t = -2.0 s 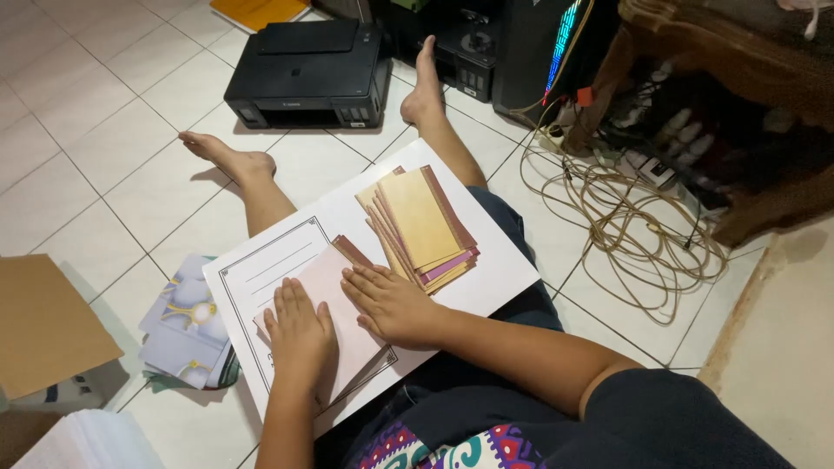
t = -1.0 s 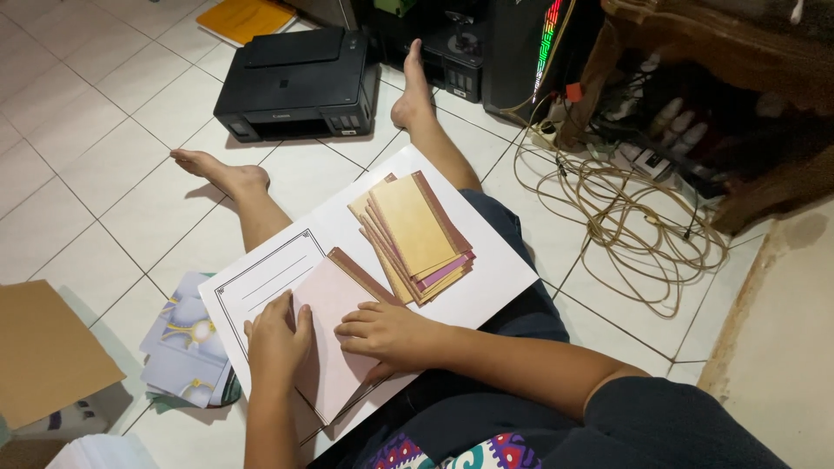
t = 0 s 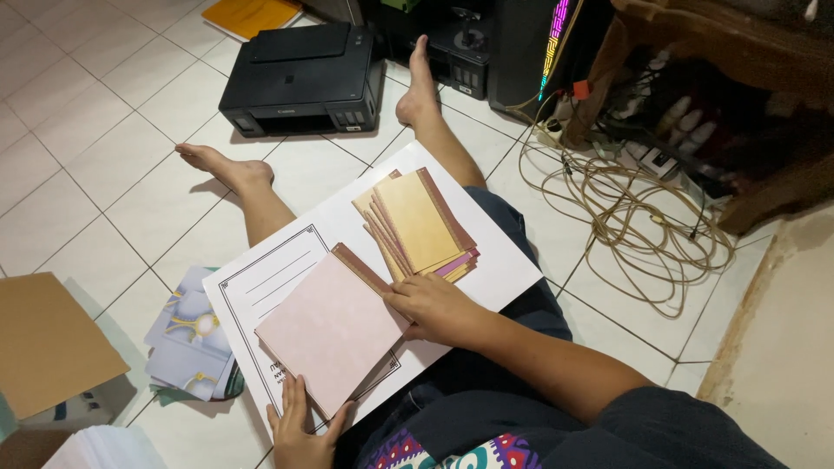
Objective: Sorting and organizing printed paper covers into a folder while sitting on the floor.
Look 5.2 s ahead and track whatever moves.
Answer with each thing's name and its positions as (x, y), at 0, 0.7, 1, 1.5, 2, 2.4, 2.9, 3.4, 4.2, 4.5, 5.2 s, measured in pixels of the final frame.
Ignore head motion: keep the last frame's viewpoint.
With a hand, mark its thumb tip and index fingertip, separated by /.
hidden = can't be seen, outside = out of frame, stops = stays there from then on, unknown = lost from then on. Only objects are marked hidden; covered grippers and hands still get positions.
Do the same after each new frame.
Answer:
left hand: (351, 411)/(301, 383) (332, 384)/(310, 387) (351, 336)/(326, 308) (332, 325)/(307, 298) (311, 310)/(292, 293) (344, 331)/(320, 304) stops
right hand: (410, 338)/(386, 301) (412, 336)/(395, 305) (394, 346)/(395, 309) (398, 328)/(398, 312) (404, 343)/(392, 305) (405, 341)/(394, 305) (406, 344)/(391, 301) (406, 343)/(392, 301) (405, 344)/(391, 302) (405, 343)/(389, 301) (396, 299)/(398, 279)

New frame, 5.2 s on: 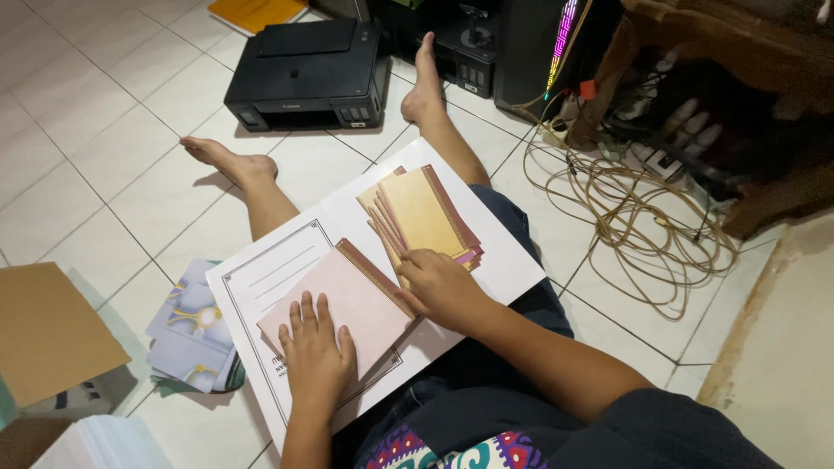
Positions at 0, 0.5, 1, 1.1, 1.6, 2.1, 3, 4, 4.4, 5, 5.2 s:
left hand: (344, 331)/(320, 299) (330, 321)/(303, 293) (325, 315)/(298, 289) (330, 318)/(301, 291) (342, 332)/(309, 306) (343, 331)/(320, 301) (342, 332)/(319, 302) (340, 331)/(317, 301) (319, 301)/(302, 276) (347, 334)/(316, 306) (346, 335)/(315, 306)
right hand: (398, 293)/(400, 273) (360, 337)/(345, 299) stops

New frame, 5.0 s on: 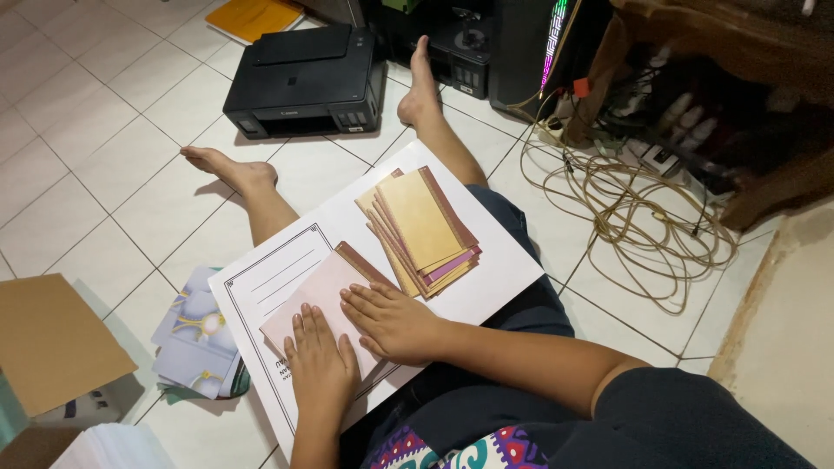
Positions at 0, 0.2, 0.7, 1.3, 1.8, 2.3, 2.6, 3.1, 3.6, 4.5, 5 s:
left hand: (345, 339)/(314, 311) (344, 340)/(313, 311) (343, 340)/(312, 312) (310, 320)/(286, 296) (312, 322)/(289, 300) (312, 322)/(290, 298) (314, 322)/(291, 299) (313, 323)/(290, 299) (316, 315)/(297, 294) (341, 331)/(315, 304) (339, 331)/(314, 305)
right hand: (364, 339)/(346, 303) (363, 340)/(346, 303) (363, 340)/(345, 304) (359, 346)/(336, 314) (338, 334)/(315, 309) (326, 332)/(310, 302) (327, 333)/(313, 303) (356, 322)/(346, 286) (392, 377)/(354, 335) (373, 338)/(370, 316) (417, 272)/(441, 225)

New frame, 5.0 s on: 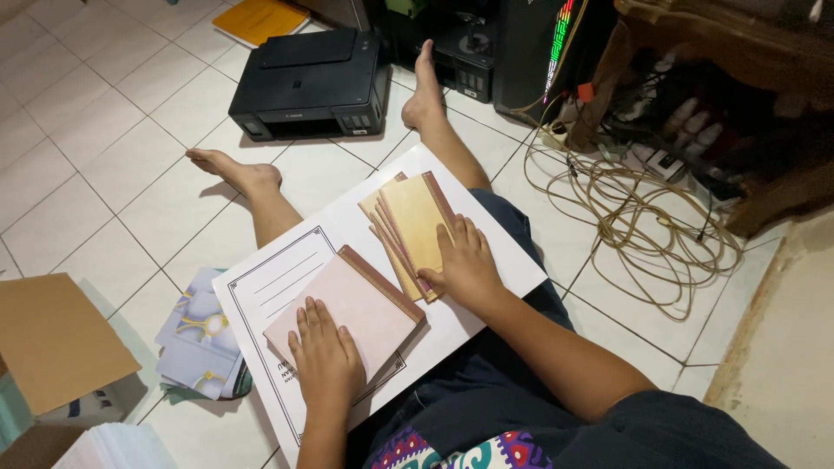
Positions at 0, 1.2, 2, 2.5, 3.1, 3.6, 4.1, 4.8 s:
yellow paper cover with pink inside: (425, 223) (395, 226) (312, 323) (335, 318) (336, 326) stops
left hand: (341, 330)/(316, 304) (343, 334)/(318, 305) (292, 371)/(294, 377) (349, 377)/(317, 353) (373, 390)/(315, 348) (367, 402)/(308, 358) (371, 388)/(324, 356) (351, 383)/(327, 358)
right hand: (418, 271)/(442, 225) (409, 256)/(400, 210) (376, 319)/(369, 259) (390, 295)/(378, 271) (397, 308)/(390, 287) (390, 317)/(383, 281) (375, 339)/(370, 309) (333, 335)/(311, 303)

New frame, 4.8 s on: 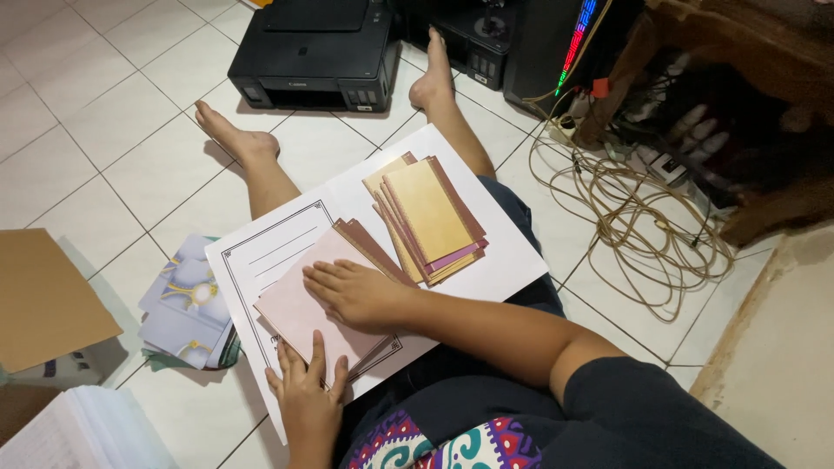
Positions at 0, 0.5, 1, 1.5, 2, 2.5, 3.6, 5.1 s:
stack of unfolded pink paper covers: (338, 310) (340, 313) (340, 310) (340, 309) (340, 312) (343, 308) (347, 308) (335, 292)
left hand: (345, 363)/(321, 337) (340, 353)/(321, 336) (319, 291)/(299, 266) (311, 283)/(293, 263) (309, 285)/(292, 263) (307, 276)/(301, 265) (301, 259)/(286, 275) (307, 322)/(290, 298)
right hand: (329, 314)/(309, 280) (359, 303)/(343, 272) (357, 303)/(339, 274) (360, 304)/(343, 275) (360, 311)/(343, 283) (379, 365)/(348, 330) (369, 306)/(369, 234) (372, 278)/(391, 272)

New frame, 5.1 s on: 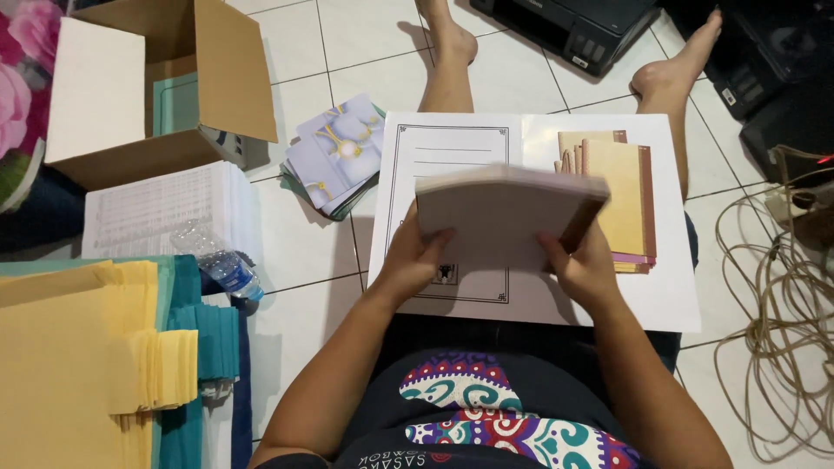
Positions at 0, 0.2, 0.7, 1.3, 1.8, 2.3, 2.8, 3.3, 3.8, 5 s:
stack of unfolded pink paper covers: (506, 221) (477, 221) (470, 235) (468, 238) (468, 237) (468, 238) (480, 251) stops
yellow paper cover with pink inside: (618, 195) (618, 195) (618, 195) (607, 193) (607, 194) (603, 190) (545, 178) (498, 210) (468, 211) (466, 239)
left hand: (455, 233)/(451, 203) (444, 232)/(421, 207) (478, 251)/(476, 213) (470, 248)/(459, 211) (469, 249)/(457, 211) (470, 250)/(458, 211) (498, 266)/(486, 205) (476, 286)/(464, 239) (426, 251)/(429, 285) (444, 313)/(421, 266)
right hand: (534, 228)/(553, 232) (522, 222)/(539, 193) (508, 229)/(522, 214) (586, 234)/(635, 207) (579, 221)/(636, 211) (572, 234)/(643, 187) (536, 274)/(528, 248) (498, 302)/(481, 287) (496, 268)/(511, 215) (522, 258)/(535, 229)

